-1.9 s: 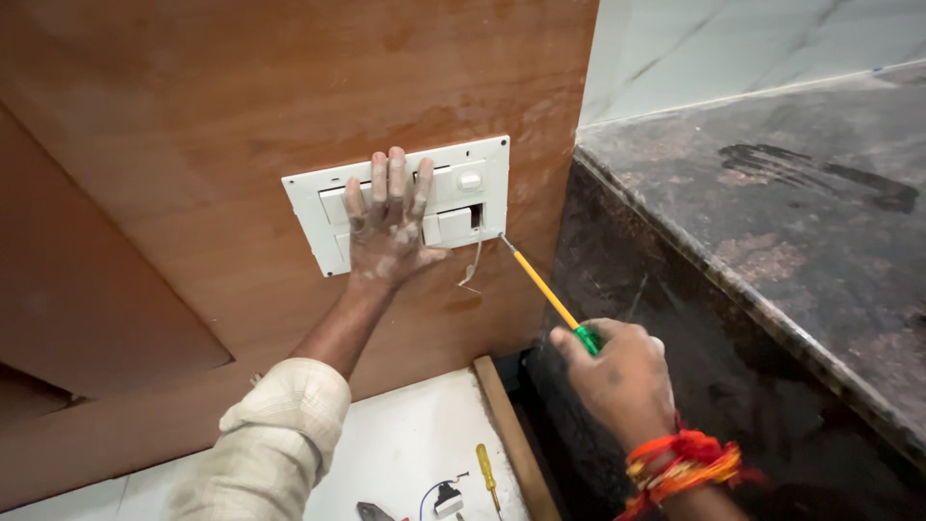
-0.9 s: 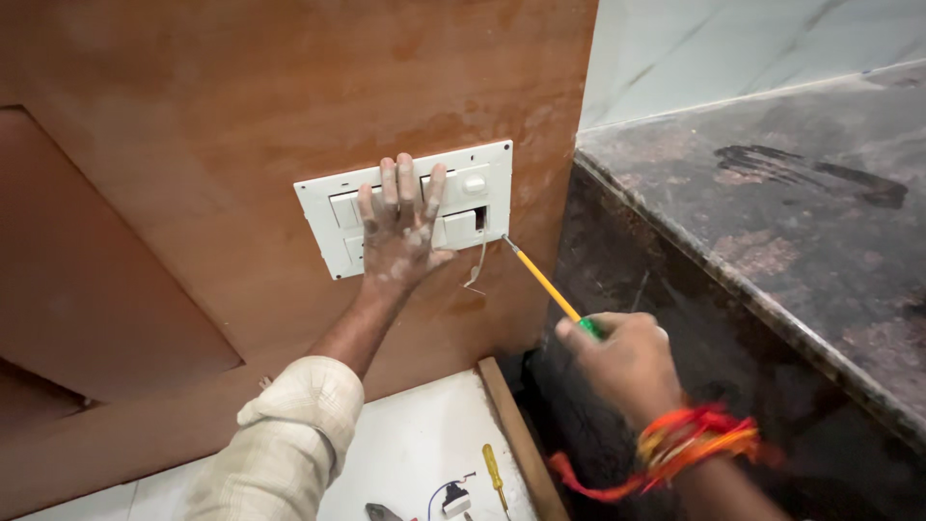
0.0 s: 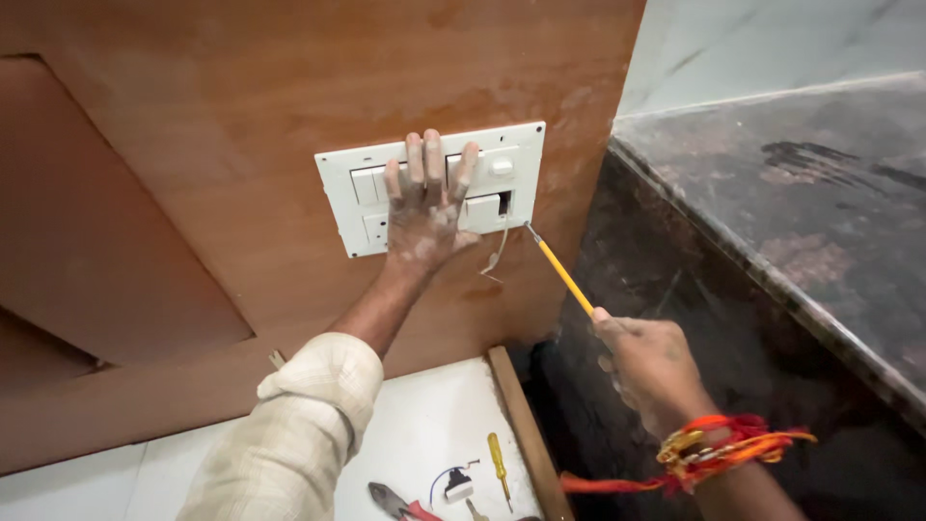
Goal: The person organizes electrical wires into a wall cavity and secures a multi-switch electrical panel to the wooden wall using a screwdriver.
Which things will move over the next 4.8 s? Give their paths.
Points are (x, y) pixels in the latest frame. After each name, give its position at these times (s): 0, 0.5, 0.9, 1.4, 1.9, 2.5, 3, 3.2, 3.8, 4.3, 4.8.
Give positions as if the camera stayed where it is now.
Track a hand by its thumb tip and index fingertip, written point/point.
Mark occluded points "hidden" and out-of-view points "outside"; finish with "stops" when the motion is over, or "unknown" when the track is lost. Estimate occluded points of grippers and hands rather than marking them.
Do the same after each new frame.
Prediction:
yellow screwdriver with green handle: (580, 297) (581, 299) (588, 303) (568, 372) (584, 495) (550, 510) outside outside (565, 431) (558, 346) (570, 323)
left hand: (479, 240)/(470, 146) (476, 241)/(464, 148) (478, 243)/(465, 149) (488, 266)/(459, 252) (480, 250)/(482, 242) (494, 261)/(484, 240) (483, 236)/(487, 252) (485, 232)/(493, 246) (476, 224)/(472, 248) (473, 245)/(484, 277) (544, 259)/(548, 250)
right hand: (597, 318)/(597, 336) (604, 309)/(600, 341) (601, 330)/(619, 338) (582, 404)/(592, 402) (589, 480)/(589, 477) (588, 499)/(589, 494) (590, 496)/(590, 492) (590, 494)/(591, 490) (587, 462)/(588, 458) (575, 373)/(578, 369) (574, 343)/(581, 342)

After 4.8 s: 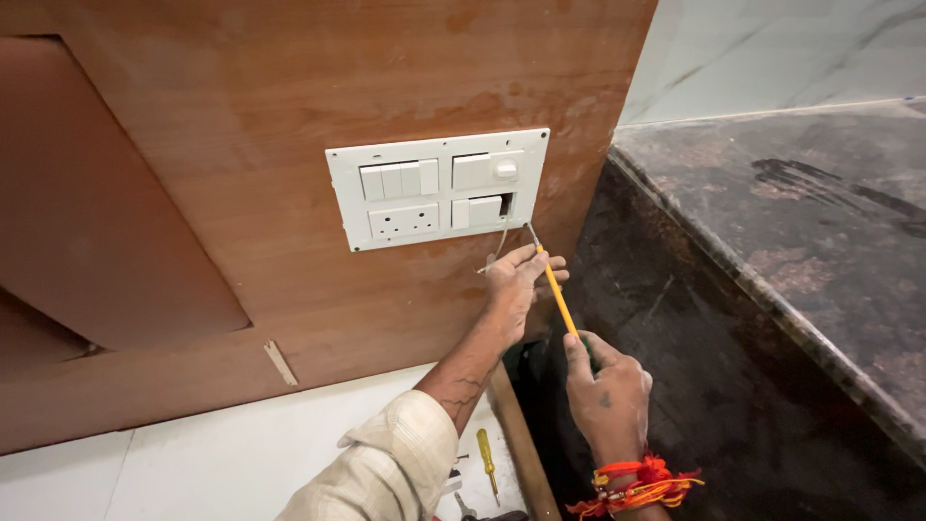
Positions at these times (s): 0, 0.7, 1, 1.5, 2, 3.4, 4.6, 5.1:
yellow screwdriver with green handle: (566, 316) (572, 310) (577, 302) (554, 336) (517, 473) (458, 471) (463, 467) (419, 361)
small metal screw: hidden hidden hidden hidden hidden (408, 394) (409, 386) (362, 246)
left hand: (542, 253)/(545, 246) (544, 252)/(548, 249) (543, 247)/(549, 248) (533, 292)/(539, 302) (470, 467)/(462, 453) (408, 396)/(417, 390) (401, 378)/(414, 375) (367, 265)/(389, 258)
right hand: (572, 333)/(576, 333) (580, 327)/(574, 340) (576, 323)/(596, 308) (565, 362)/(574, 359) (515, 495)/(512, 496) (480, 488)/(493, 486) (485, 501)/(504, 500) (428, 438)/(440, 413)

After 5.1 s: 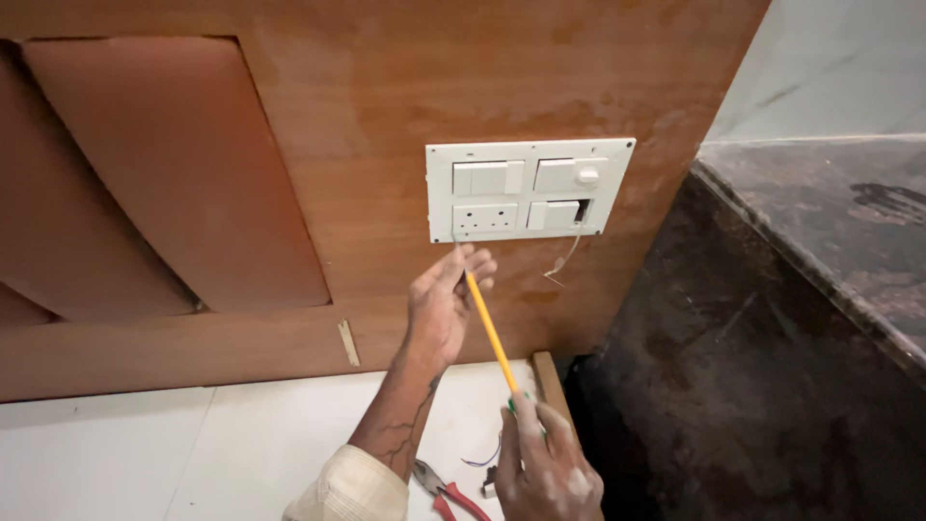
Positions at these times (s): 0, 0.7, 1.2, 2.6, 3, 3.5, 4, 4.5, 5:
yellow screwdriver with green handle: (496, 349) (462, 286) (445, 269) (440, 256) (442, 250) (445, 246) (418, 249) (441, 252) (447, 252)
small metal screw: (454, 239) (415, 162) (412, 163) (380, 177) (369, 175) (374, 184) (346, 190) (361, 184) (365, 178)
left hand: (452, 258)/(470, 254) (426, 200)/(450, 203) (421, 209)/(452, 206) (421, 211)/(447, 229) (422, 204)/(448, 214) (423, 203)/(445, 216) (403, 206)/(428, 227) (415, 196)/(439, 217) (419, 196)/(438, 209)
right hand: (504, 418)/(519, 395) (474, 358)/(471, 323) (448, 347)/(450, 298) (448, 285)/(481, 289) (444, 278)/(465, 292) (445, 271)/(468, 296) (421, 298)/(436, 307) (445, 289)/(457, 301) (448, 276)/(456, 311)

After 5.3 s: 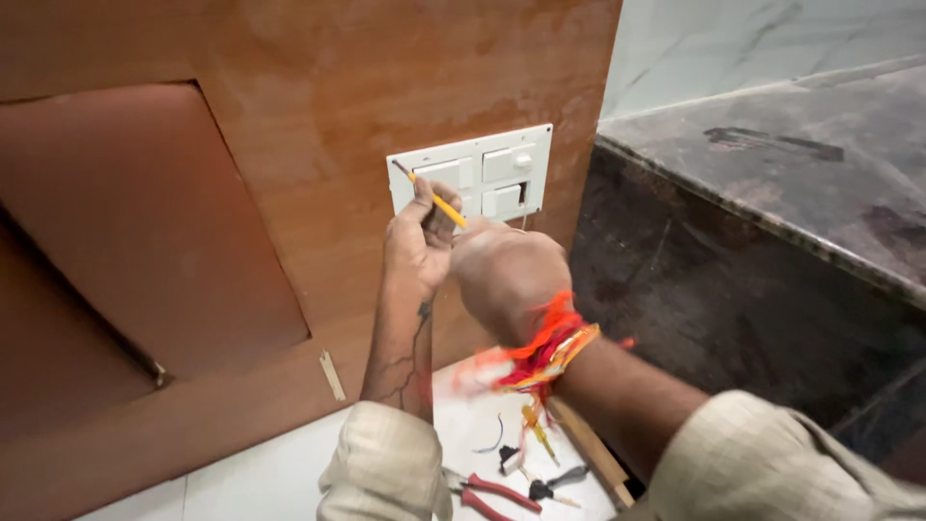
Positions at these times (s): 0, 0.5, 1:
yellow screwdriver with green handle: (454, 216) (468, 201) (452, 207)
right hand: (473, 237)/(495, 236) (483, 210)/(495, 239) (461, 216)/(474, 241)

